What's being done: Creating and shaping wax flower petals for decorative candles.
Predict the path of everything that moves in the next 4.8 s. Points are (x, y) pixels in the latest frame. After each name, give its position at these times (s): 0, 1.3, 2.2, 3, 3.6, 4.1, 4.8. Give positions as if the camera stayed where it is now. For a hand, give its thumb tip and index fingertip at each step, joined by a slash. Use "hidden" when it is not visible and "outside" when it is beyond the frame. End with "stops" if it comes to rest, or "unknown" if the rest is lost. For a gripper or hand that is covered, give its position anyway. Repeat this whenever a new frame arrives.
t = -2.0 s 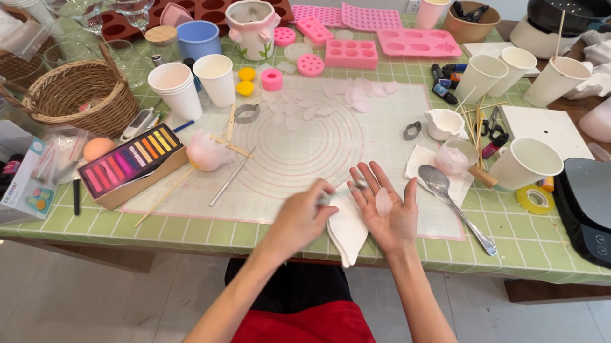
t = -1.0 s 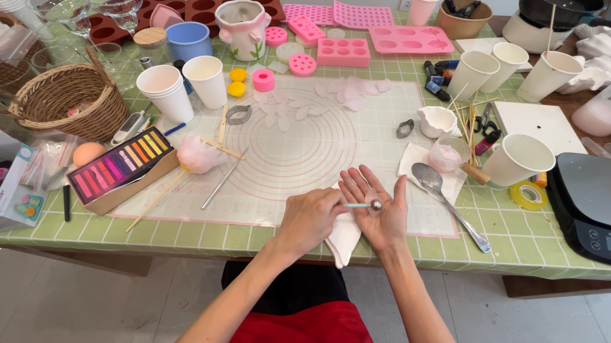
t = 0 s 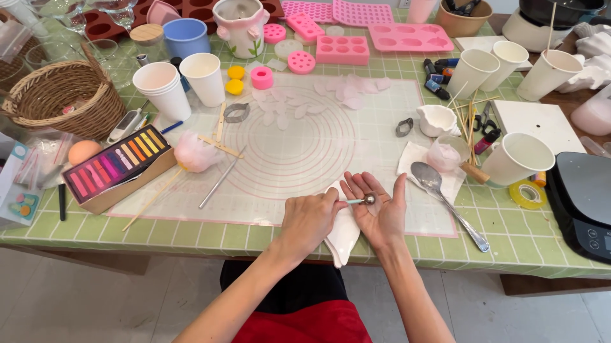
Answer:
teal metal ball tool: (351, 202) (358, 196) (348, 194) (271, 164) (255, 183) stops
pale pink wax petal: (373, 204) (375, 200) (371, 200) (365, 200) (343, 193) (340, 200) (338, 193)
left hand: (346, 203)/(333, 204) (356, 200)/(339, 203) (343, 198)/(331, 199) (273, 169)/(267, 162) (342, 184)/(334, 182) (334, 207)/(340, 196) (326, 187)/(333, 177)
right hand: (410, 173)/(364, 176) (410, 174)/(365, 171) (406, 173)/(362, 174) (399, 171)/(350, 162) (364, 181)/(338, 174) (347, 201)/(330, 204) (345, 199)/(330, 199)

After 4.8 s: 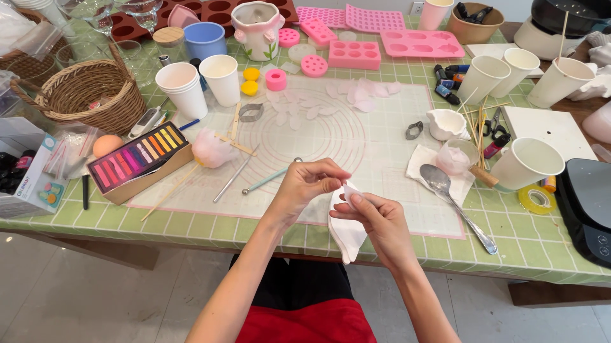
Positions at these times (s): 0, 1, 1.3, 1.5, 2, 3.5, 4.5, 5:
pale pink wax petal: (350, 191) (360, 186) (364, 188) (365, 192) (356, 195) (354, 199) (313, 128) (314, 124)
left hand: (340, 184)/(346, 175) (352, 184)/(355, 179) (358, 186)/(354, 190) (359, 186)/(355, 192) (352, 188)/(355, 184) (350, 182)/(352, 173) (316, 119)/(313, 119) (351, 132)/(358, 130)
right hand: (357, 197)/(342, 196) (366, 192)/(359, 182) (364, 196)/(358, 185) (361, 196)/(355, 185) (358, 198)/(344, 195) (362, 196)/(344, 193) (370, 187)/(367, 172) (399, 195)/(390, 188)

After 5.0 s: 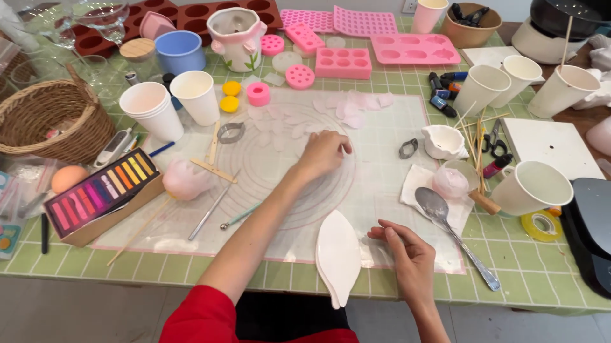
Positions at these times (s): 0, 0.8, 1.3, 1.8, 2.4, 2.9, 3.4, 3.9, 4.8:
white leaf-shaped silicone veiner mold: (338, 255) (338, 255) (332, 250) (339, 239) (341, 242) (338, 244) (338, 252) (317, 224) (328, 248)
pale pink wax petal: hidden hidden (325, 193) (323, 260) hidden hidden (404, 220) hidden hidden
left hand: (337, 155)/(345, 152) (345, 165)/(348, 159) (329, 184)/(328, 179) (331, 270)/(329, 255) (335, 272)/(333, 259) (330, 281)/(326, 267) (404, 214)/(400, 207) (458, 160)/(463, 162) (364, 160)/(374, 160)
right hand: (390, 232)/(380, 222) (386, 234)/(375, 224) (341, 319)/(336, 283) (367, 231)/(360, 226) (364, 238)/(357, 235) (358, 250)/(355, 245) (376, 253)/(364, 255) (366, 261)/(359, 257) (363, 273)/(356, 267)

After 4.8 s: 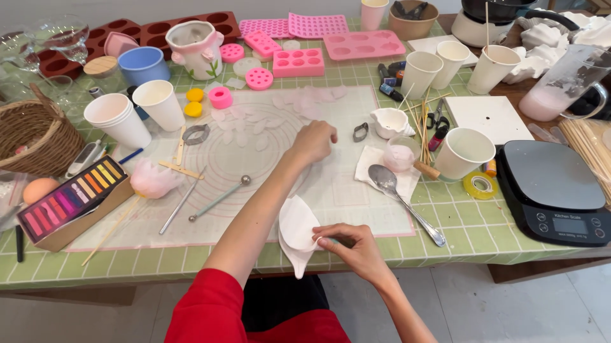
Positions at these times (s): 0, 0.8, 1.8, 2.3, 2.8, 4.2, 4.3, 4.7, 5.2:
pale pink wax petal: hidden hidden (295, 234) (295, 247) (295, 245) hidden hidden hidden hidden
left hand: (324, 146)/(333, 144) (324, 155)/(325, 150) (298, 236)/(294, 233) (294, 244)/(291, 241) (297, 259)/(292, 241) (280, 250)/(275, 248) (278, 254)/(270, 253) (275, 232)/(270, 217) (278, 224)/(275, 211)
right hand: (322, 242)/(316, 238) (320, 249)/(317, 240) (333, 198)/(329, 198) (331, 208)/(329, 207) (325, 217)/(323, 215) (312, 237)/(312, 234) (308, 243)/(308, 236) (301, 258)/(300, 250) (314, 239)/(313, 232)

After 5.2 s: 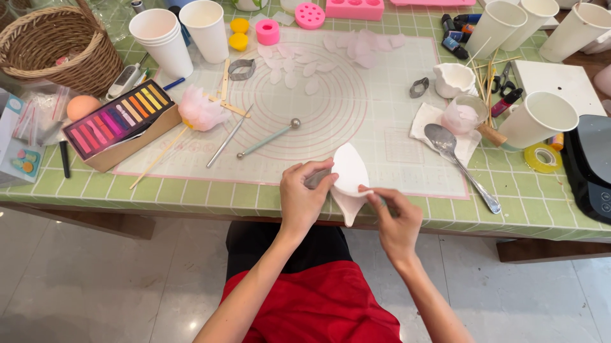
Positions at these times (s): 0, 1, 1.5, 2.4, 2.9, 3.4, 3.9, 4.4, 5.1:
white leaf-shaped silicone veiner mold: (349, 177) (349, 178) (349, 179) (349, 175) (347, 173) (348, 172) (347, 169) (349, 164) (350, 164)
left hand: (334, 175)/(331, 162) (332, 181)/(330, 169) (333, 180)/(332, 176) (344, 221)/(346, 207) (345, 215)/(348, 204) (340, 207)/(347, 203) (344, 210)/(347, 189) (336, 195)/(341, 196) (340, 195)/(347, 184)
right hand: (370, 194)/(369, 188) (359, 211)/(356, 204) (352, 228)/(353, 212) (360, 217)/(354, 214) (359, 216)/(354, 205) (367, 215)/(358, 199) (368, 202)/(362, 193) (370, 209)/(365, 176) (374, 195)/(358, 183)

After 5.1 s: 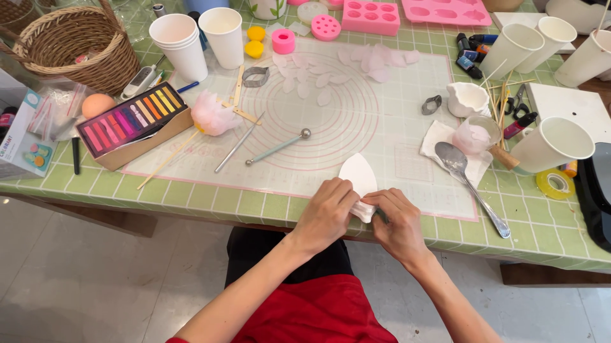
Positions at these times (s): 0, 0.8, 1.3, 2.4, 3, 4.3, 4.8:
left hand: (347, 211)/(355, 201) (343, 205)/(350, 204) (345, 209)/(359, 195) (350, 206)/(352, 201) (357, 210)/(355, 198) (356, 215)/(364, 190) (353, 212)/(356, 211)
right hand: (381, 214)/(366, 201) (380, 217)/(368, 197) (381, 210)/(370, 199) (379, 207)/(366, 194) (378, 207)/(365, 194) (379, 213)/(367, 196) (368, 225)/(366, 200)

